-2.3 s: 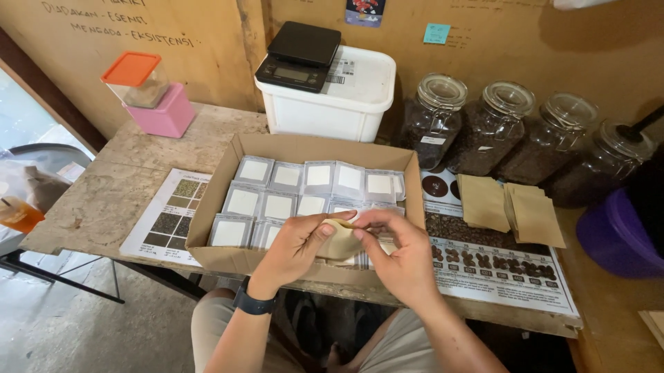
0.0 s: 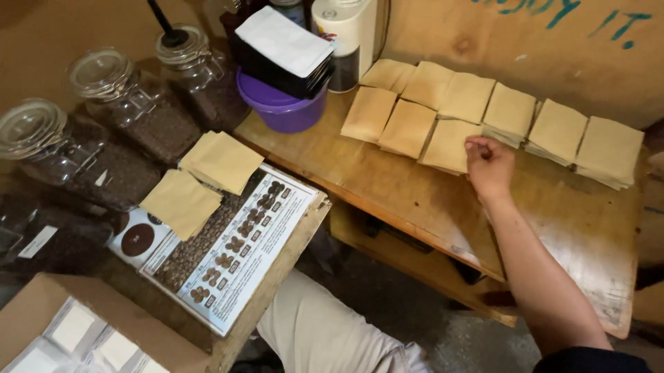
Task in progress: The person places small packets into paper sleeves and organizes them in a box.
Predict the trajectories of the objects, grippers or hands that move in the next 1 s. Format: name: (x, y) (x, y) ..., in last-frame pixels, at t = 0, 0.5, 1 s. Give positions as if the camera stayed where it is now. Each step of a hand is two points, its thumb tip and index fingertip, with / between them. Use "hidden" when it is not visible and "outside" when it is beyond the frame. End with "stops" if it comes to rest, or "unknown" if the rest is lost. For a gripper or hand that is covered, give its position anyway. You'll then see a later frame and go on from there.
right hand: (471, 144)/(471, 140) (459, 151)/(464, 145) (428, 173)/(436, 151)

